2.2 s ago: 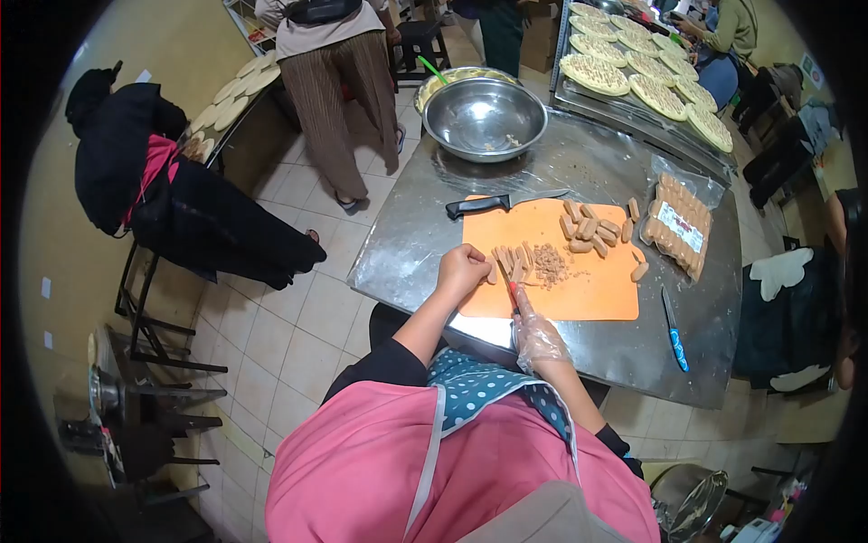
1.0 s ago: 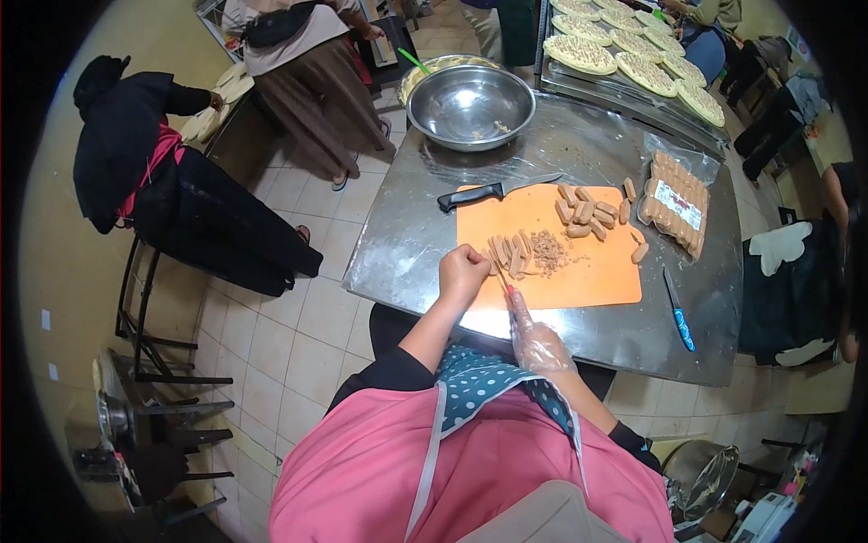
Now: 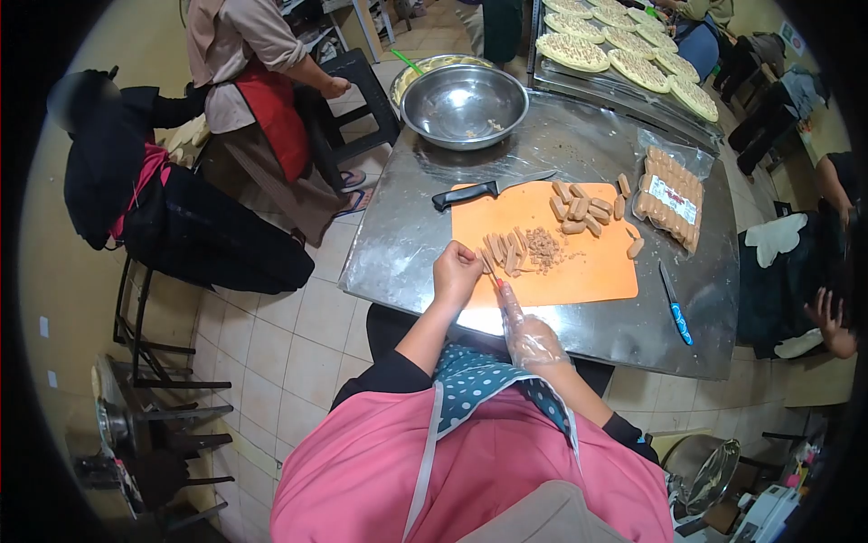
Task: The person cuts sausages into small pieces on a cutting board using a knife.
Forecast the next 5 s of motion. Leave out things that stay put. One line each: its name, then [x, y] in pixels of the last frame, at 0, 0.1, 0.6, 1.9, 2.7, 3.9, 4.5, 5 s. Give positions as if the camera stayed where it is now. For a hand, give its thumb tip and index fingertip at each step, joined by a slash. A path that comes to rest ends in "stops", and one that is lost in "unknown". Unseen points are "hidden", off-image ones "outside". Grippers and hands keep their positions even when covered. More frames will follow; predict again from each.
red-handled knife: [494, 280] [489, 274] [494, 287] [631, 278] stops
left hand: [478, 262]/[470, 261] [478, 262]/[469, 259] [480, 263]/[471, 260] [515, 253]/[487, 227] [506, 249]/[482, 224] [516, 232]/[477, 220] [506, 237]/[490, 221] [500, 237]/[499, 219]
right hand: [515, 333]/[511, 286] [504, 322]/[504, 278] [514, 342]/[509, 293] [636, 310]/[645, 283] stops

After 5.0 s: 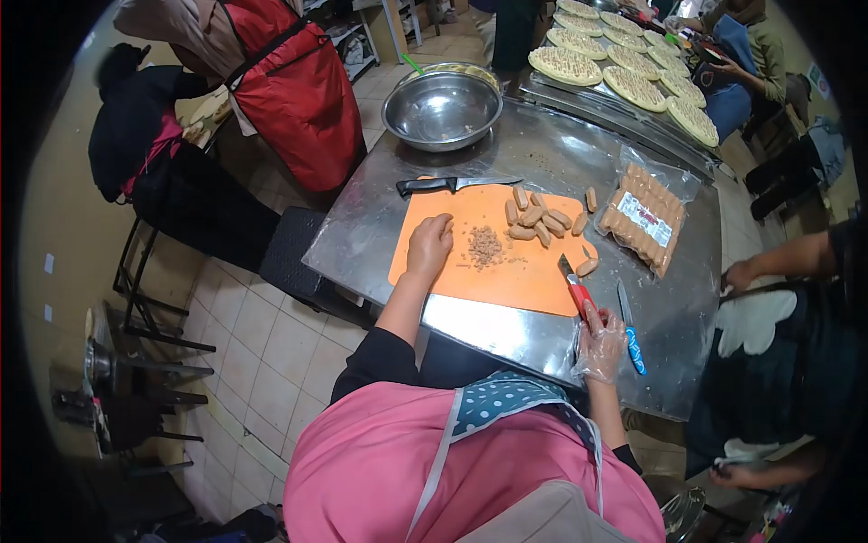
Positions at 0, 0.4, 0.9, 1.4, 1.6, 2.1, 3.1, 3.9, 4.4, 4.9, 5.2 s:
red-handled knife: [578, 291] [578, 288] [578, 289] [576, 289] [576, 288] [577, 288] [578, 289] [577, 289] [577, 302] [571, 300] [560, 297]
bunch of sausage strips: [442, 231] [450, 258] [448, 249] [477, 246] [532, 274] [535, 273] [527, 276] [535, 270] stops
left hand: [447, 232]/[448, 216] [463, 266]/[458, 248] [455, 253]/[455, 240] [490, 249]/[487, 240] [540, 278]/[541, 266] [549, 292]/[541, 256] [501, 262]/[495, 263] [544, 281]/[539, 261] stops

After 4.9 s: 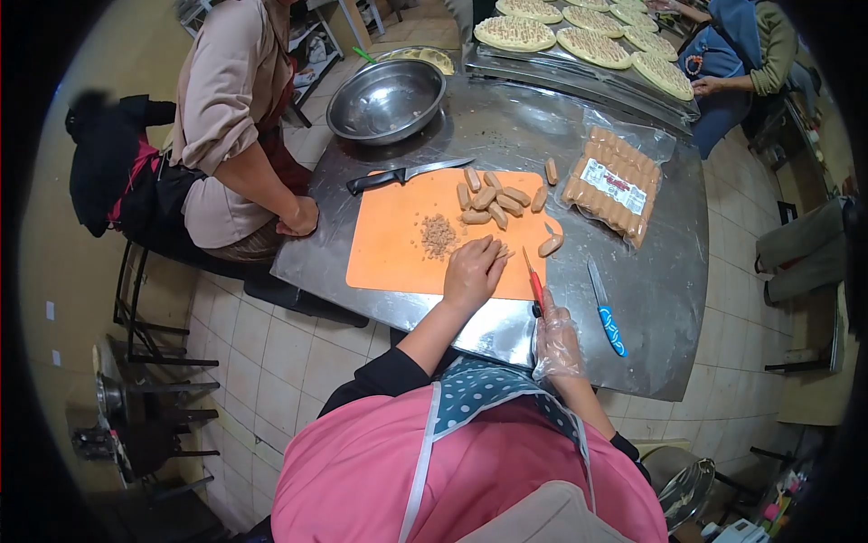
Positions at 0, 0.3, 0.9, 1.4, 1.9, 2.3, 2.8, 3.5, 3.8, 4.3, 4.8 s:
red-handled knife: [534, 282] [522, 281] [526, 276] [513, 269] [523, 283] [514, 275] [514, 274] [523, 280] [509, 271] [522, 284] [517, 289]
left hand: [502, 259]/[498, 243] [502, 261]/[500, 249] [503, 261]/[503, 249] [503, 259]/[501, 250] [501, 261]/[498, 253] [498, 262]/[497, 253] [499, 264]/[497, 255] [498, 264]/[496, 253] [498, 265]/[495, 255] stops
right hand: [540, 323]/[547, 287] [533, 321]/[536, 286] [535, 317]/[537, 285] [525, 318]/[523, 278] [534, 334]/[533, 289] [528, 324]/[526, 281] [529, 323]/[526, 278] [533, 330]/[536, 288] [526, 321]/[522, 275] [535, 336]/[535, 289] [535, 343]/[531, 295]

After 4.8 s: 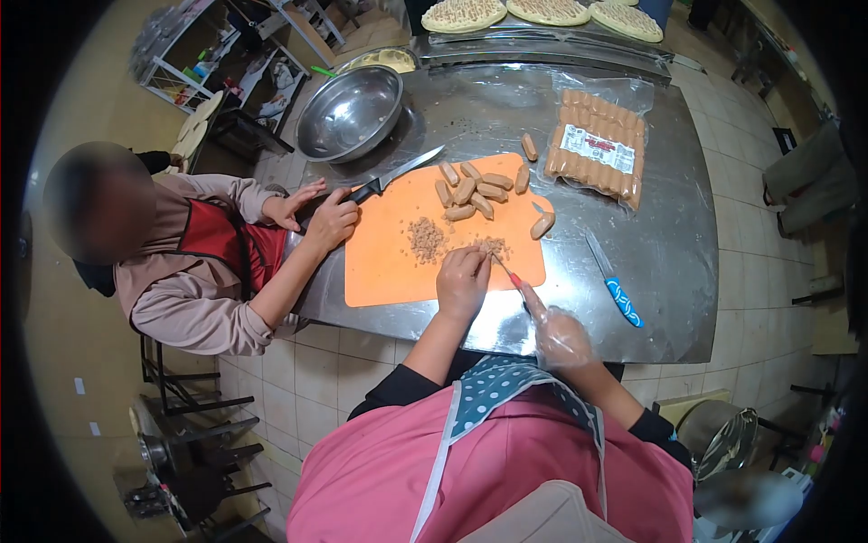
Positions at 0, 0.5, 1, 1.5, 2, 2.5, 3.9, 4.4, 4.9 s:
red-handled knife: [514, 278] [504, 263] [503, 264] [498, 261] [519, 274] [497, 264] [504, 274] [512, 276] [498, 273]
right hand: [543, 330]/[529, 283] [530, 308]/[518, 266] [530, 309]/[515, 267] [527, 310]/[514, 266] [544, 326]/[533, 280] [528, 312]/[514, 269] [538, 320]/[517, 280] [537, 322]/[523, 279] [529, 319]/[512, 277]

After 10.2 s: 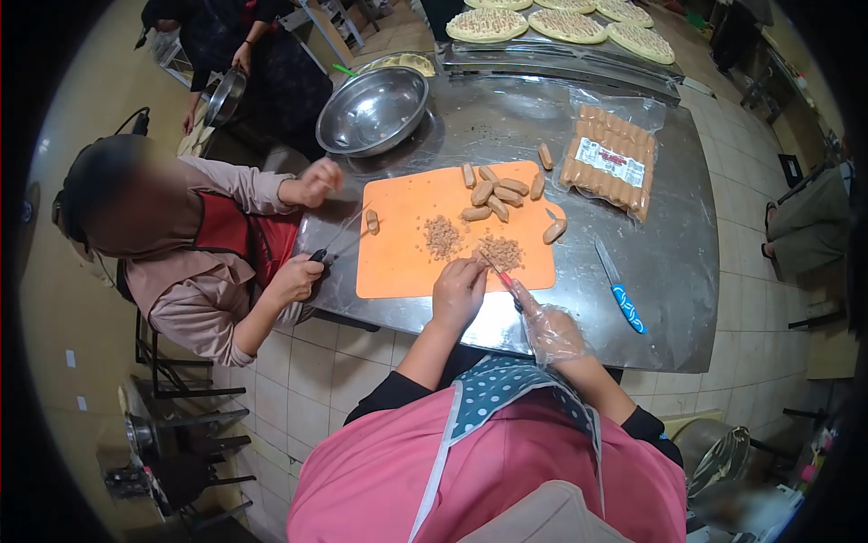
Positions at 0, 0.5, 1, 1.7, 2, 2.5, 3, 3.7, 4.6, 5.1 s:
red-handled knife: [503, 277] [510, 287] [520, 284] [500, 275] [490, 270] stops
right hand: [533, 322]/[518, 280] [539, 334]/[522, 290] [539, 329]/[529, 289] [531, 313]/[515, 278] [510, 291]/[486, 256] [497, 291]/[476, 256] [521, 302]/[506, 267] stops

